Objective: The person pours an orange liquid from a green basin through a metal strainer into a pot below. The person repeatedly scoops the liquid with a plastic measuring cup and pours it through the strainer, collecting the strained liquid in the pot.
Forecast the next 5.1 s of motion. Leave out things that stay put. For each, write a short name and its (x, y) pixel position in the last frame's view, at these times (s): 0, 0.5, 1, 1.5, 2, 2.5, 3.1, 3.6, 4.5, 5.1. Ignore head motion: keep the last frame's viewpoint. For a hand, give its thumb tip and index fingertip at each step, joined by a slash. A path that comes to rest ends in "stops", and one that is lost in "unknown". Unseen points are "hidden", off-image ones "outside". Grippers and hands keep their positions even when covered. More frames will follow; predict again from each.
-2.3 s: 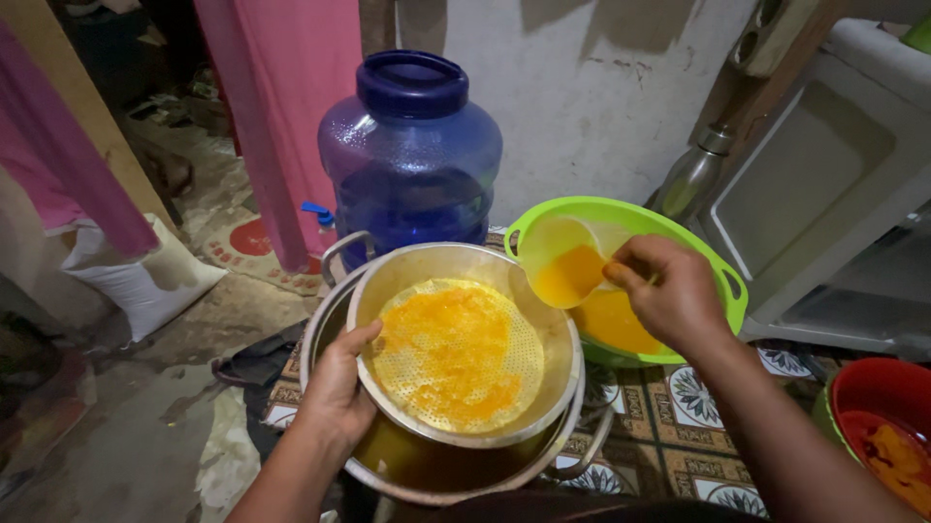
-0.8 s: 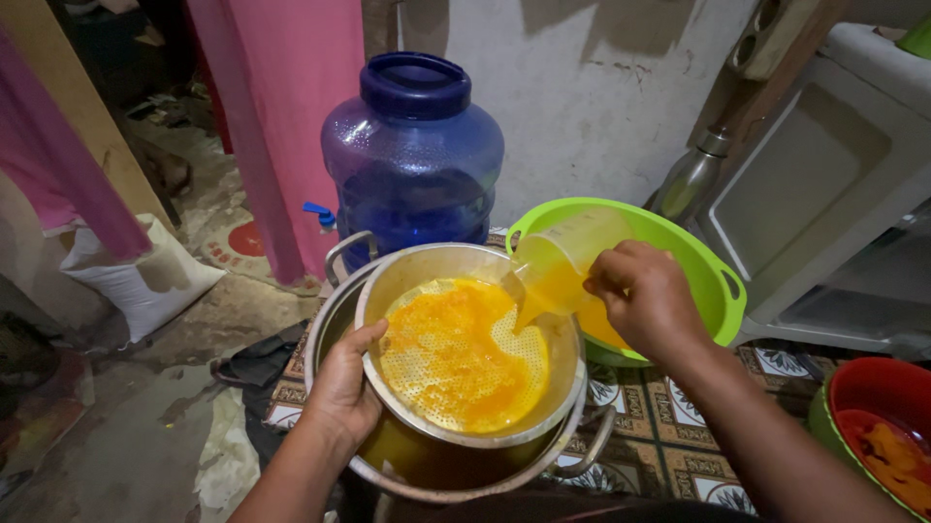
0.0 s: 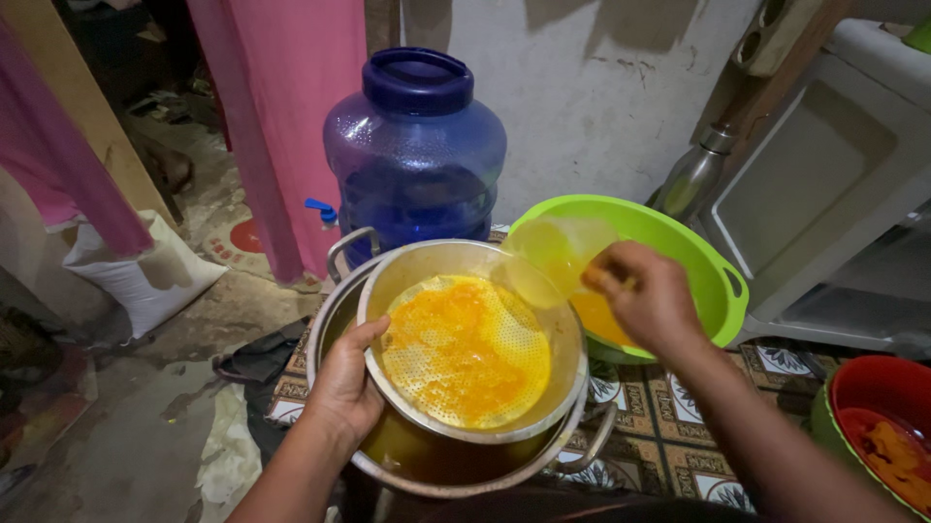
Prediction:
clear plastic measuring cup: (557, 261) (630, 290) (622, 275) (585, 285) (594, 271) (586, 254) (571, 277) (569, 273) (568, 249) (632, 289)
right hand: (592, 279)/(594, 276) (651, 290)/(651, 286) (636, 286)/(632, 282) (589, 302)/(590, 297) (633, 266)/(631, 270) (632, 262)/(635, 257) (601, 290)/(607, 279) (592, 293)/(598, 284) (613, 266)/(613, 264) (649, 300)/(648, 292)

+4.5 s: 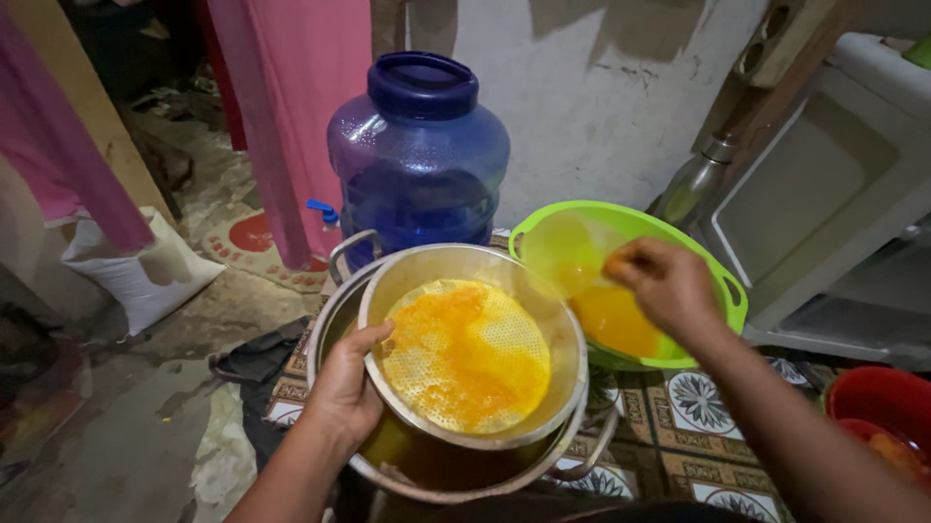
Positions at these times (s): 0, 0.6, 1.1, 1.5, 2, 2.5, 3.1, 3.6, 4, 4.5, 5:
clear plastic measuring cup: (569, 256) (633, 295) (600, 293) (586, 291) (589, 252) (559, 266) (536, 269) (540, 281) (583, 283) (564, 289) (607, 293)
left hand: (388, 324)/(403, 311) (387, 321)/(404, 315) (389, 324)/(405, 315) (391, 325)/(400, 310) (386, 327)/(396, 311) (388, 326)/(400, 313) (386, 330)/(390, 303) (398, 339)/(393, 304) (398, 342)/(396, 306) (378, 354)/(375, 309) (393, 336)/(398, 291)
right hand: (613, 274)/(613, 272) (648, 308)/(646, 300) (605, 316)/(604, 305) (612, 296)/(613, 297) (631, 263)/(632, 261) (591, 291)/(599, 280) (566, 318)/(571, 315) (572, 323)/(578, 319) (648, 302)/(650, 297) (655, 317)/(653, 312) (694, 320)/(695, 316)

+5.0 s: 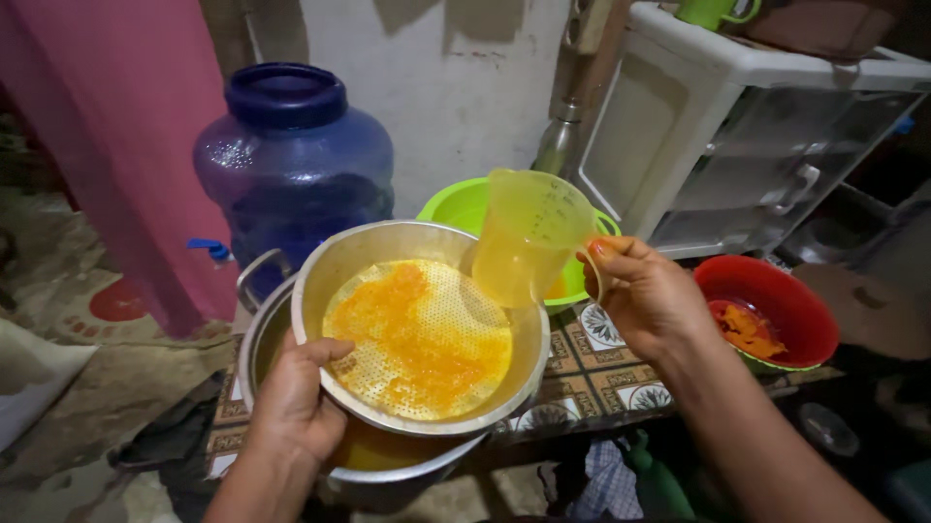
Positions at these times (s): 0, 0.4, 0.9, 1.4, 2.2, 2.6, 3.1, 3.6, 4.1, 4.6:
round metal strainer: (420, 327) (436, 325) (454, 313) (462, 303) (473, 302) (467, 302) (446, 311) (427, 330) (419, 338) (415, 343)
clear plastic measuring cup: (531, 238) (566, 230) (600, 221) (666, 213) (766, 299) (756, 302) stops
lime green plastic basin: (516, 244) (516, 244) (516, 244) (516, 244) (516, 244) (516, 244) (516, 244) (527, 246) (549, 237) (557, 193)
left hand: (346, 344)/(335, 302) (368, 337)/(368, 307) (390, 331)/(394, 322) (404, 317)/(409, 304) (415, 313)/(414, 300) (407, 316)/(410, 302) (380, 336)/(381, 318) (360, 357)/(365, 337) (343, 363)/(353, 346) (335, 363)/(348, 341)
right hand: (599, 248)/(598, 245) (630, 236)/(624, 234) (664, 227)/(656, 224) (726, 232)/(711, 230) (781, 308)/(785, 304) (699, 286)/(734, 278) (585, 266)/(569, 288) (559, 292)/(551, 298) (576, 286)/(569, 289) (591, 255)/(581, 258)

